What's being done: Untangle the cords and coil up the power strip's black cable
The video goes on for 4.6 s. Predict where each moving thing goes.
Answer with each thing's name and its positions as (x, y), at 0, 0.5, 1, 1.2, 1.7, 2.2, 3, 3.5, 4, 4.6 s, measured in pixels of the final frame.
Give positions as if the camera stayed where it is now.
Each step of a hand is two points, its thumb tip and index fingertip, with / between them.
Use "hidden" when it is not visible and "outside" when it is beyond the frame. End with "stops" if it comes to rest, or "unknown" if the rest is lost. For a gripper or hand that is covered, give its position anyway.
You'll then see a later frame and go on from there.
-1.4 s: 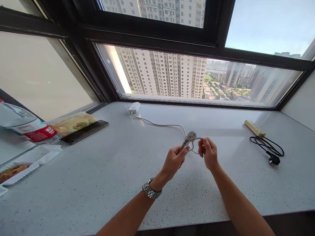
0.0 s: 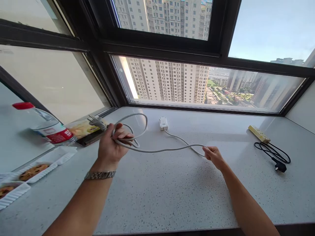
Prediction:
white power strip with grey cord: (165, 149) (178, 139) (185, 142) (184, 143) (184, 145) (187, 147) stops
left hand: (113, 124)/(118, 125) (186, 143)/(187, 145) (195, 149)/(191, 155) (190, 148)/(190, 149) (185, 149)/(181, 155) (187, 148)/(187, 155) (186, 147)/(180, 153) (187, 147)/(180, 153) (187, 147)/(181, 153) (188, 147)/(183, 156)
right hand: (203, 147)/(209, 156) (212, 140)/(208, 150) (194, 155)/(194, 162) (186, 159)/(189, 160) (197, 148)/(206, 140) (203, 149)/(207, 155) (199, 152)/(203, 157) stops

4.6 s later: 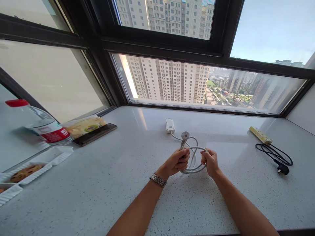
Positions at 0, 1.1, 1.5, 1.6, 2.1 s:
white power strip with grey cord: (189, 148) (147, 127) (140, 135) (152, 134) (189, 146)
right hand: (201, 152)/(205, 158) (194, 153)/(192, 158) (210, 136)/(211, 151) (211, 127)/(212, 142) (193, 135)/(195, 148)

